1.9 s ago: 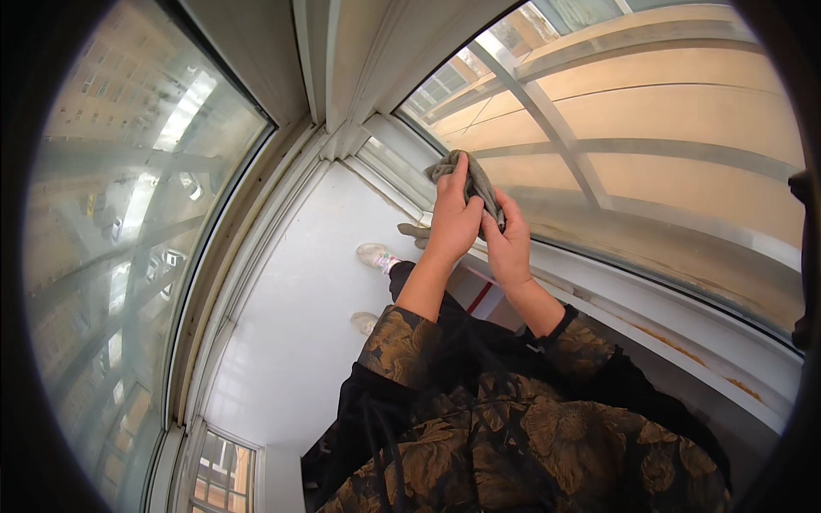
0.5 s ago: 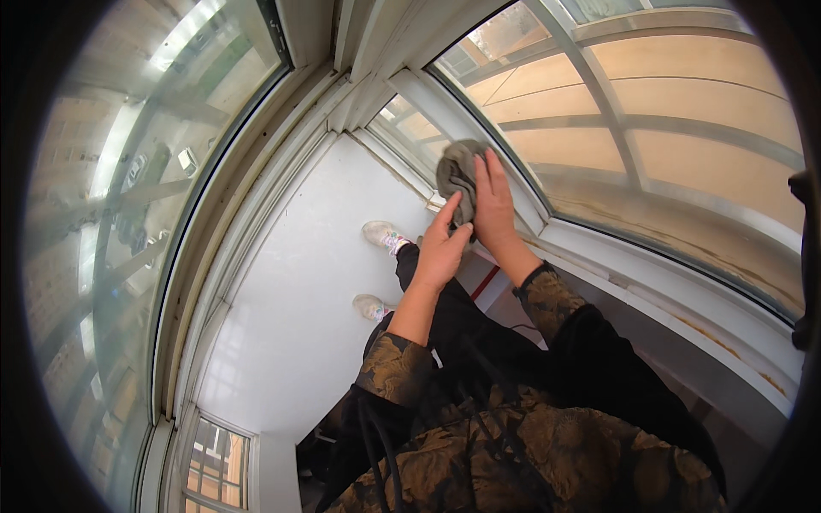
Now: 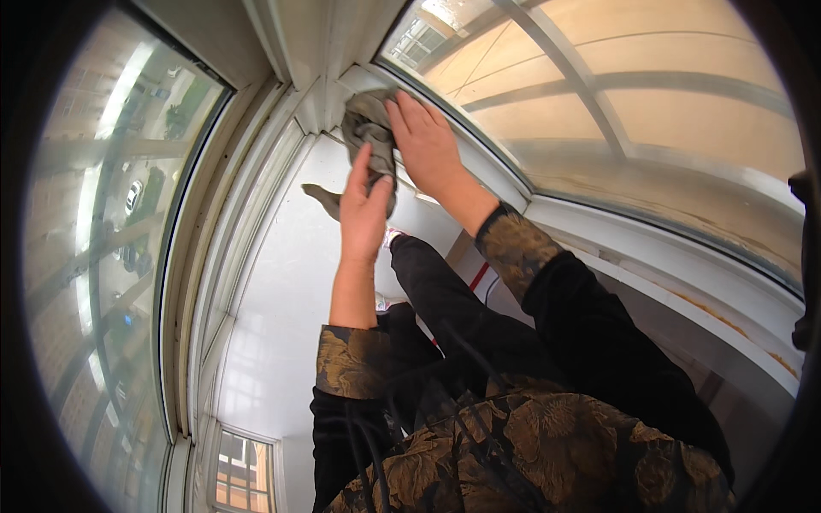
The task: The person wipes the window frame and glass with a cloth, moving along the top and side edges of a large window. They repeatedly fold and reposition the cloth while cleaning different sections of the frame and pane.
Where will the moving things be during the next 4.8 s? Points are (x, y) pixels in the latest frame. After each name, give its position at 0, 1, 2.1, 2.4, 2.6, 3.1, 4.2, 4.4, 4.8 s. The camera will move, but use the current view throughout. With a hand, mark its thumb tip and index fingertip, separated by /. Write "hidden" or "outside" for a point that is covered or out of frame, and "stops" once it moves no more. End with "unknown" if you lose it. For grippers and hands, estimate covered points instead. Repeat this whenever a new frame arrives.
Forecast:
grey cleaning cloth: (369, 135) (414, 263) (314, 495) (315, 497) (312, 495) (294, 494) (218, 486) (219, 488) (220, 495)
left hand: (389, 180)/(372, 147) (397, 275)/(400, 263) (329, 424)/(296, 426) (329, 434)/(304, 437) (326, 451)/(308, 448) (300, 495)/(289, 490) (217, 480)/(200, 482) (219, 484)/(202, 487) (219, 495)/(205, 498)
right hand: (406, 136)/(395, 103) (444, 248)/(433, 237) outside outside outside (299, 501)/(284, 488) (213, 489)/(207, 484) (212, 489)/(208, 484) (217, 492)/(213, 489)

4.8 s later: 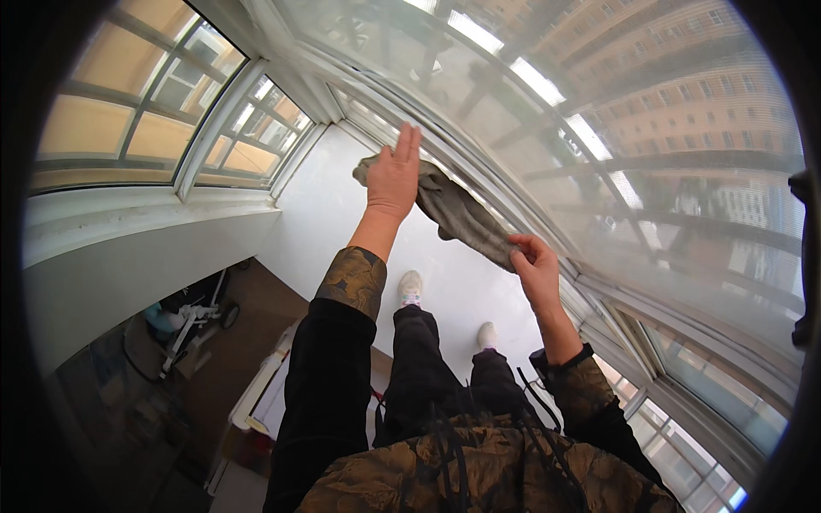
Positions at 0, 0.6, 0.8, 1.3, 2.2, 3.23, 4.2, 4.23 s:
grey cleaning cloth: (449, 209) (469, 206) (479, 188) (412, 150) (318, 151) (303, 80) (299, 95) (299, 95)
left hand: (397, 165)/(409, 129) (445, 193)/(437, 168) (460, 194)/(460, 161) (376, 133)/(377, 116) (266, 119)/(255, 114) (300, 48)/(297, 60) (300, 73)/(313, 56) (299, 75)/(312, 57)
right hand: (512, 252)/(509, 239) (523, 237)/(523, 225) (511, 240)/(517, 215) (487, 217)/(488, 181) (391, 179)/(379, 146) (327, 81)/(315, 57) (311, 89)/(308, 73) (310, 90)/(306, 72)

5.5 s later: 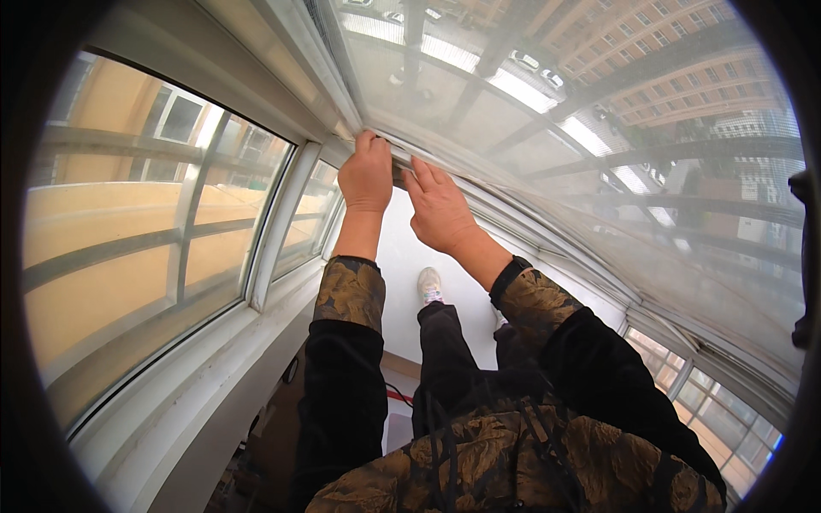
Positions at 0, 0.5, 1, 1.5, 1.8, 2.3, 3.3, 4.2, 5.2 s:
grey cleaning cloth: (399, 173) (399, 179) (397, 194) (390, 201) (392, 204) (395, 200) (475, 304) (548, 262) (295, 199)
left hand: (387, 150)/(381, 142) (383, 185)/(375, 142) (376, 182)/(374, 143) (374, 172)/(378, 138) (366, 165)/(365, 138) (366, 176)/(368, 142) (504, 335)/(512, 319) (446, 404)/(443, 390) (268, 421)/(260, 414)
right hand: (423, 207)/(409, 173) (424, 211)/(408, 180) (414, 203)/(403, 164) (416, 206)/(407, 181) (423, 206)/(419, 176) (448, 245)/(435, 216) (468, 338)/(469, 292) (563, 259)/(571, 242) (302, 183)/(299, 165)

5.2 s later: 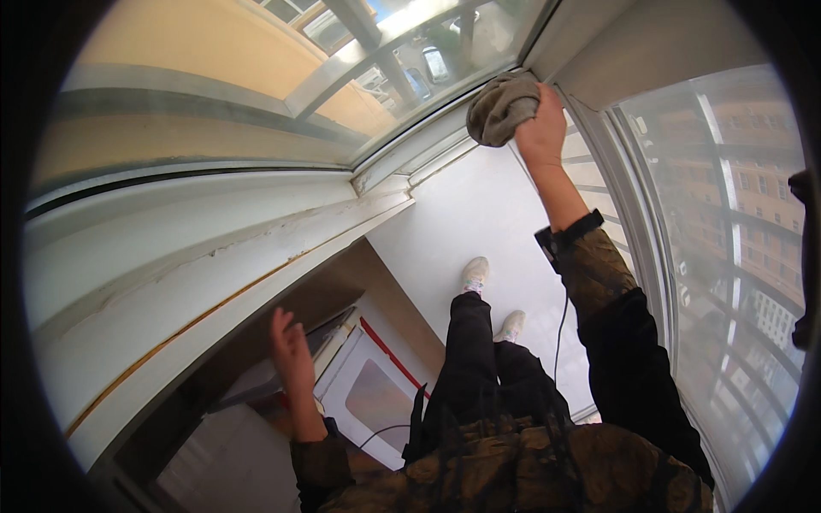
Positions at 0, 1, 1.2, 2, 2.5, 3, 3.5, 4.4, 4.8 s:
grey cleaning cloth: (500, 109) (409, 159) (410, 162) (398, 168) (456, 129) (410, 160) (448, 131) (526, 109) (484, 106)
left hand: (293, 323)/(284, 309) (182, 365)/(180, 358) (180, 364)/(180, 356) (181, 364)/(182, 351) (182, 364)/(180, 356) (182, 373)/(177, 360) (182, 369)/(170, 346) (176, 346)/(175, 349) (180, 353)/(176, 348)
right hand: (522, 101)/(528, 83) (381, 194)/(369, 179) (382, 193)/(378, 186) (372, 198)/(361, 190) (457, 131)/(469, 113) (425, 160)/(422, 140) (472, 119)/(478, 105) (555, 99)/(550, 95) (468, 111)/(489, 95)

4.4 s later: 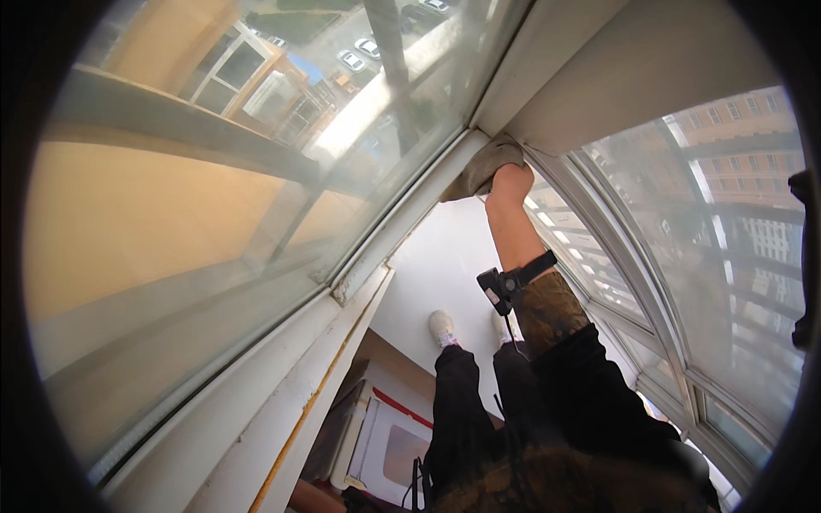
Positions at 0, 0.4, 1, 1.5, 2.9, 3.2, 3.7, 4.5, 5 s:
grey cleaning cloth: (482, 167) (442, 182) (357, 282) (318, 331) (317, 324) (326, 314) (331, 343) (384, 277) (351, 287)
left hand: (219, 484)/(216, 482) (223, 488)/(216, 481) (231, 494)/(223, 486) (227, 494)/(219, 484) (234, 499)/(232, 482) (236, 498)/(230, 482) (237, 492)/(230, 475) (238, 499)/(236, 482) (227, 502)/(214, 490)
right hand: (509, 148)/(502, 144) (427, 192)/(443, 168) (346, 306)/(339, 294) (315, 349)/(308, 329) (331, 329)/(322, 319) (333, 322)/(319, 302) (322, 347)/(315, 329) (379, 286)/(374, 272) (356, 305)/(355, 301)

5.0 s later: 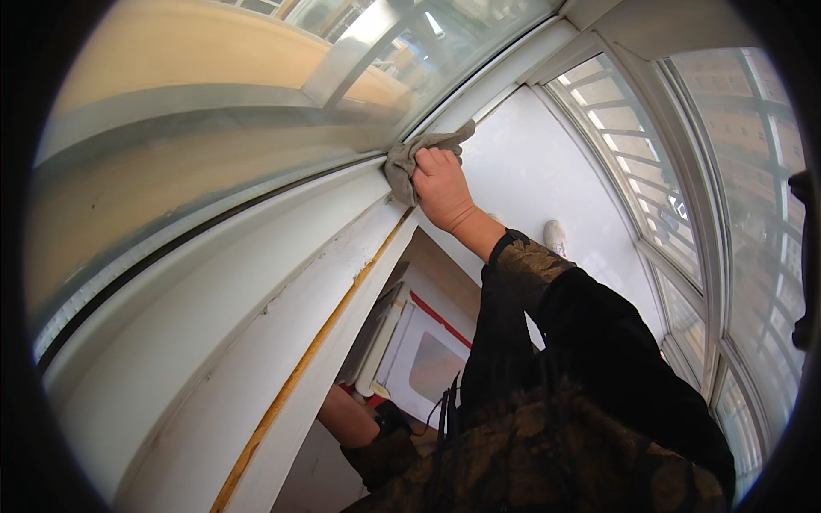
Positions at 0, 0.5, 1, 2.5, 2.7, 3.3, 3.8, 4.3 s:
grey cleaning cloth: (413, 160) (483, 184) (489, 226) (474, 224) (480, 234) (473, 213) (474, 241) (476, 249)
left hand: (242, 408)/(231, 394) (257, 400)/(244, 380) (491, 257)/(454, 220) (462, 215)/(470, 200) (463, 215)/(471, 199) (464, 220)/(473, 205) (452, 230)/(462, 214) (457, 236)/(464, 221)
right hand: (417, 180)/(416, 175) (479, 196)/(477, 196) (494, 247)/(492, 250) (435, 139)/(436, 140) (435, 144)/(435, 145) (444, 129)/(444, 131) (411, 167)/(410, 165) (411, 174)/(409, 174)

